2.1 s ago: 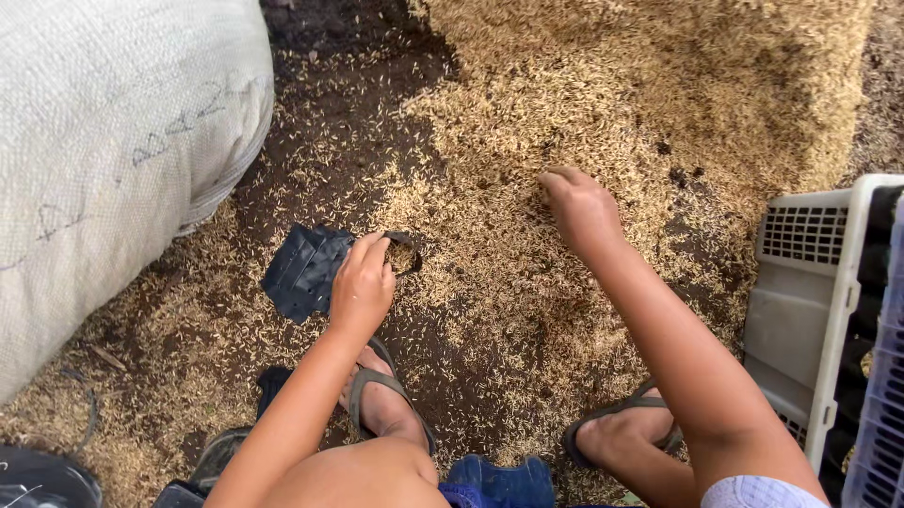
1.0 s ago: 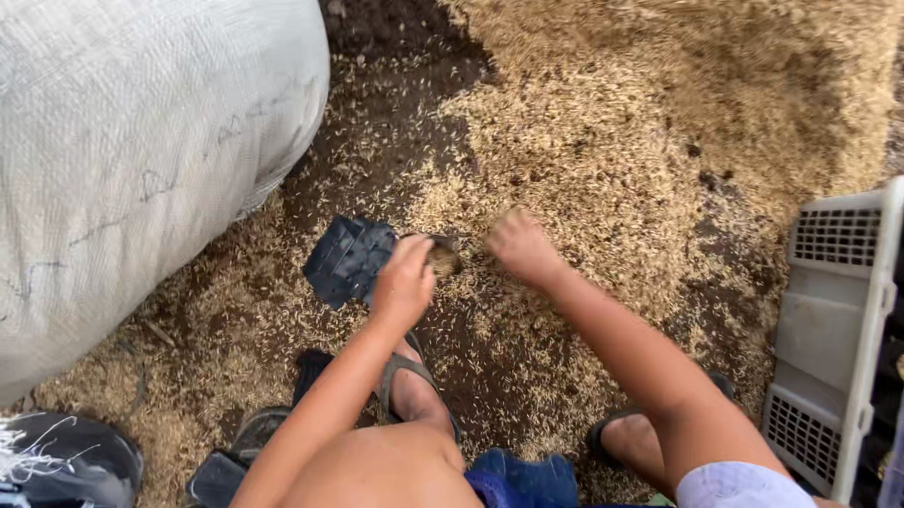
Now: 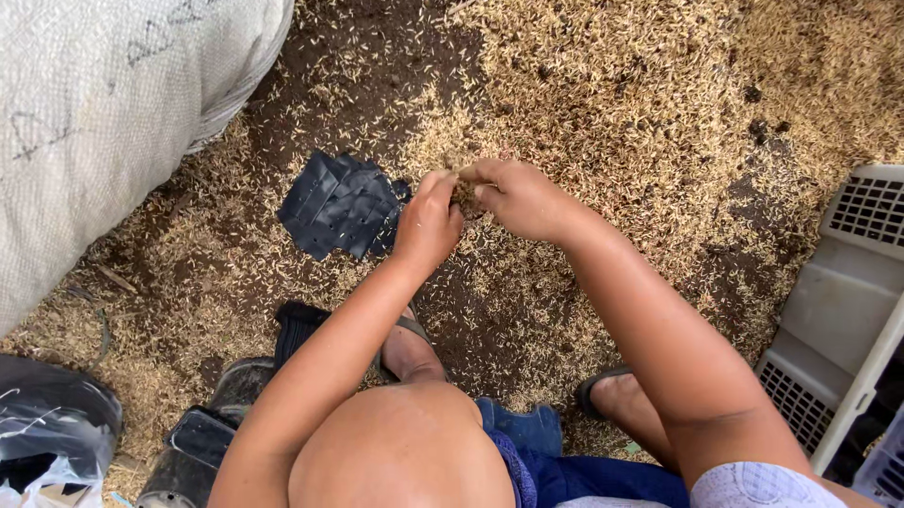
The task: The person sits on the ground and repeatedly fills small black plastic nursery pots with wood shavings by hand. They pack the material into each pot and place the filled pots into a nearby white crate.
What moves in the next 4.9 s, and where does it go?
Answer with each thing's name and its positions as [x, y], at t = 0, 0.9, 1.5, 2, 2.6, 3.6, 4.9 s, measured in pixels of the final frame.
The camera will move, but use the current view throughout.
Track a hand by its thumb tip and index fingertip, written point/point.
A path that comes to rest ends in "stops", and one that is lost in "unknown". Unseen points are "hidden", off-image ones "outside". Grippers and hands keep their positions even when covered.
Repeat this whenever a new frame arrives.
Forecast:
left hand: [451, 208]/[454, 181] [457, 191]/[455, 178] [455, 188]/[450, 173] [450, 189]/[456, 163] [457, 185]/[452, 160] [464, 181]/[465, 172] [459, 191]/[457, 179]
right hand: [477, 192]/[461, 176] [561, 174]/[593, 120] [518, 163]/[508, 159] [473, 205]/[478, 200] [483, 198]/[482, 177] [541, 241]/[540, 234] [530, 205]/[511, 173]

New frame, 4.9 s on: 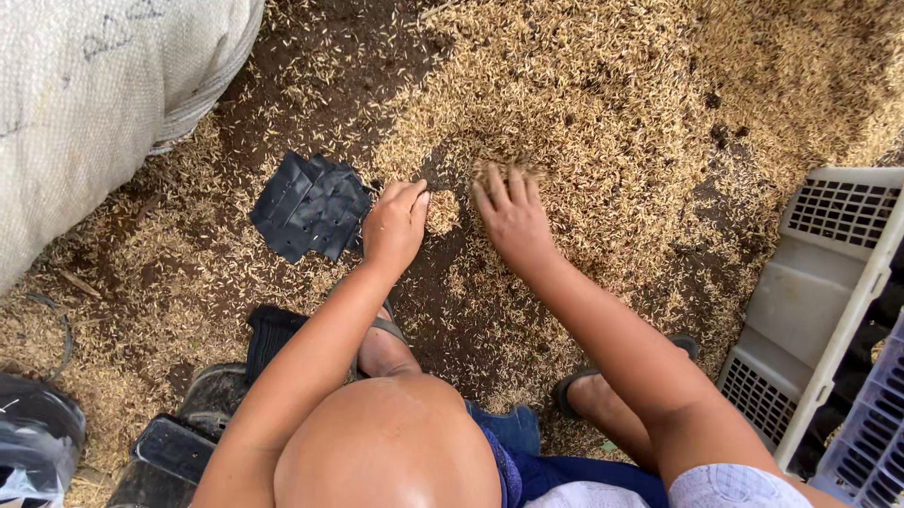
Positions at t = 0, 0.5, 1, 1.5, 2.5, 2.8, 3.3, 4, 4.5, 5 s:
left hand: [427, 196]/[425, 184] [428, 197]/[431, 183] [429, 200]/[427, 186] [427, 189]/[427, 185] [436, 196]/[436, 196] [428, 188]/[420, 179] [429, 193]/[425, 172] [417, 182]/[417, 172] [428, 192]/[432, 174] [440, 191]/[443, 185]
right hand: [497, 210]/[478, 179] [474, 191]/[462, 172] [445, 230]/[441, 214] [443, 217]/[439, 196] [442, 229]/[438, 207] [442, 227]/[455, 203] [433, 228]/[455, 189] [436, 220]/[460, 195] [439, 221]/[446, 197] [484, 176]/[475, 172]

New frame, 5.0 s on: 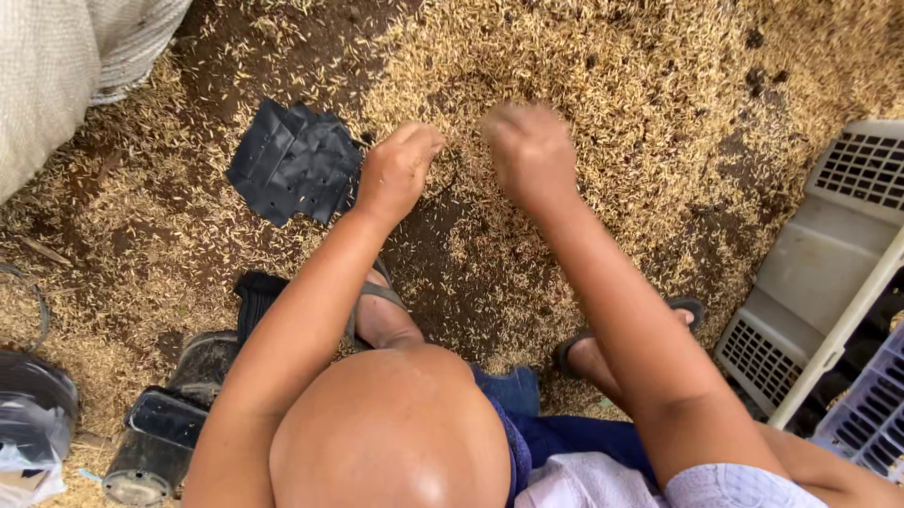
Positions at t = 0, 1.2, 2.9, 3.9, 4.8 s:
black plastic nursery pot: [446, 162] [427, 169] hidden outside hidden
left hand: [440, 144]/[444, 137] [419, 151]/[417, 134] [305, 180]/[237, 107] unknown
right hand: [489, 127]/[480, 122] [435, 161]/[441, 151] unknown

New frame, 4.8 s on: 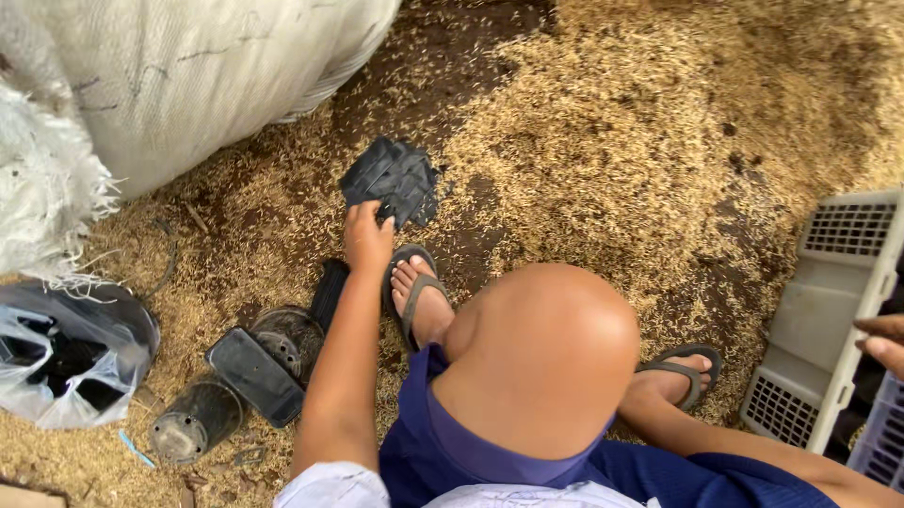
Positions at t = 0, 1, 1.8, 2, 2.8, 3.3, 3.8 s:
black plastic nursery pot: [387, 206] [779, 187] [792, 230] [796, 240] outside outside [836, 131]
left hand: [395, 216]/[377, 197] [768, 217]/[706, 216] [414, 241]/[400, 228] [413, 239]/[407, 230] [804, 155]/[781, 151] [838, 139]/[811, 148] [845, 150]/[801, 162]
right hand: [847, 330]/[849, 322] [765, 234]/[805, 199] [772, 236]/[770, 238] [786, 247]/[787, 247] outside outside [832, 192]/[826, 170]

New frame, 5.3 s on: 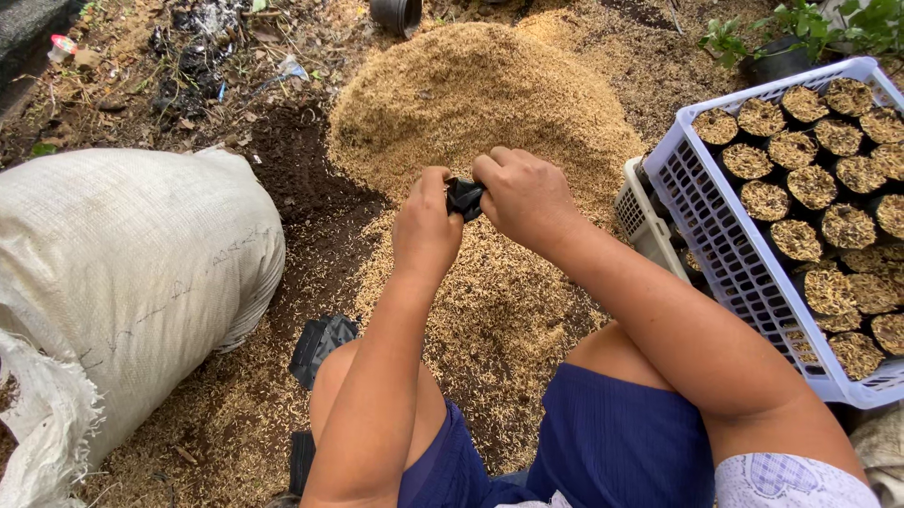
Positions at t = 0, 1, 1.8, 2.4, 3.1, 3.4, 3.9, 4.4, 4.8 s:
black plastic nursery pot: [465, 198] [470, 199] [480, 203] [478, 195] [483, 192] [439, 192] [468, 160] [451, 169] [466, 167]
left hand: [453, 211]/[441, 173] [460, 200]/[444, 168] [471, 216]/[441, 181] [449, 201]/[454, 188] [453, 181]/[456, 177] [417, 189]/[416, 183] [434, 174]/[425, 154] [423, 181]/[416, 177] [431, 170]/[439, 174]
right hand: [491, 186]/[488, 178] [495, 194]/[485, 173] [511, 191]/[502, 189] [510, 195]/[505, 188] [497, 181]/[492, 164] [453, 204]/[452, 184] [462, 178]/[469, 189] [453, 166]/[443, 178] [467, 162]/[449, 162]

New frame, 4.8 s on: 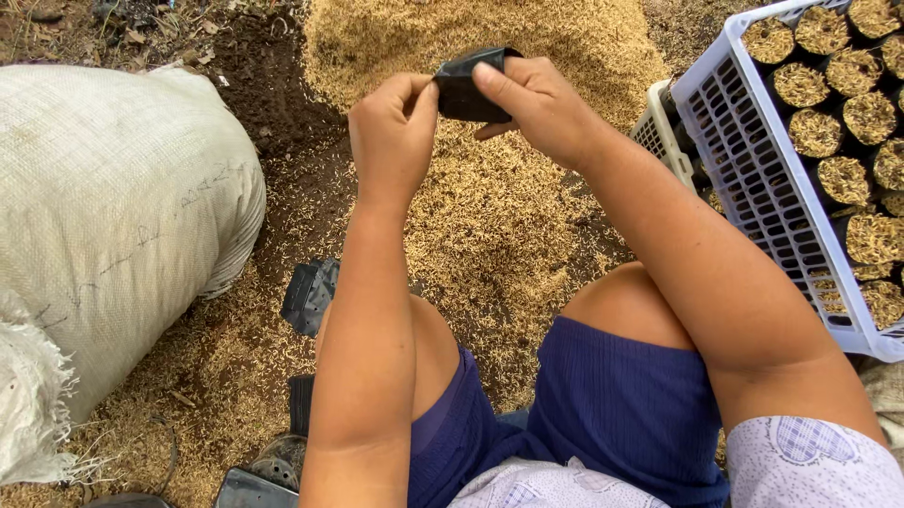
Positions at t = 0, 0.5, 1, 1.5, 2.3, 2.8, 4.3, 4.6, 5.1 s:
black plastic nursery pot: [473, 86] [456, 111] [470, 92] [473, 81] [461, 82] [462, 113] [381, 281] [387, 277] [393, 267]
left hand: [430, 90]/[440, 95] [414, 81]/[407, 71] [435, 89]/[431, 64] [435, 88]/[423, 61] [430, 96]/[431, 86] [442, 95]/[445, 95] [368, 286]/[371, 272] [373, 280]/[376, 265] [382, 272]/[383, 256]
right hand: [476, 78]/[452, 79] [452, 181]/[491, 146] [457, 96]/[466, 103] [465, 122]/[471, 87] [455, 130]/[463, 115] [466, 153]/[460, 148] [583, 232]/[588, 219] [560, 192]/[557, 186] [496, 194]/[491, 172]

